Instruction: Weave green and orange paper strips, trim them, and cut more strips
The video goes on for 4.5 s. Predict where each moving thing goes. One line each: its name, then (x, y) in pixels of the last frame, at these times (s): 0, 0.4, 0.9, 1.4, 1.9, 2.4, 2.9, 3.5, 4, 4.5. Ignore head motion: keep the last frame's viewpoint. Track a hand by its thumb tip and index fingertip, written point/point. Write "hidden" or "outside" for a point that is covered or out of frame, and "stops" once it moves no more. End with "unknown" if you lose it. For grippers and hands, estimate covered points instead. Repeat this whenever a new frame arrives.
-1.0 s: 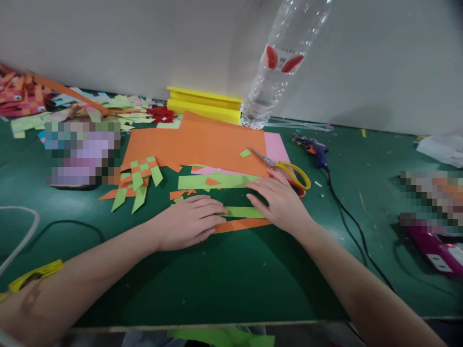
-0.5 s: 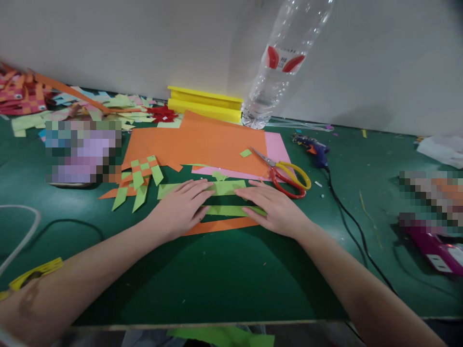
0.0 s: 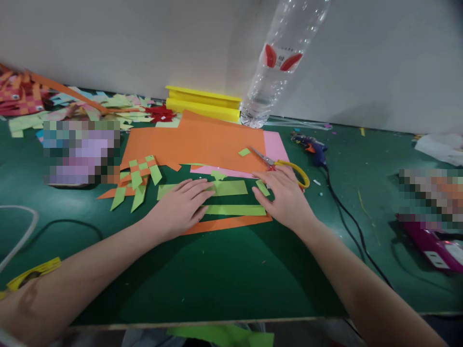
wide green paper strip: (208, 188) (214, 192) (217, 191) (233, 169) (249, 160) (252, 162) (224, 182) (174, 174) (177, 189) (140, 168)
stack of narrow green paper strips: (227, 209) (227, 209) (227, 209) (223, 204) (227, 203) (224, 187) (211, 183) (222, 180) stops
stack of narrow orange paper strips: (226, 224) (226, 224) (226, 224) (222, 215) (234, 211) (224, 196) (218, 190) (225, 185) stops
left hand: (206, 205)/(214, 194) (208, 207)/(218, 199) (207, 207)/(216, 200) (203, 198)/(204, 184) (216, 230)/(231, 223) (208, 210)/(217, 208) (209, 208)/(220, 204) (215, 214)/(215, 200) (211, 204)/(213, 188) (208, 200)/(210, 193)
right hand: (256, 188)/(252, 177) (245, 199)/(238, 185) (256, 188)/(246, 190) (276, 171)/(275, 171) (283, 166)/(281, 166) (276, 173)/(279, 169) (255, 195)/(253, 198) (215, 207)/(211, 209) (220, 202)/(215, 202) (214, 207)/(218, 194)

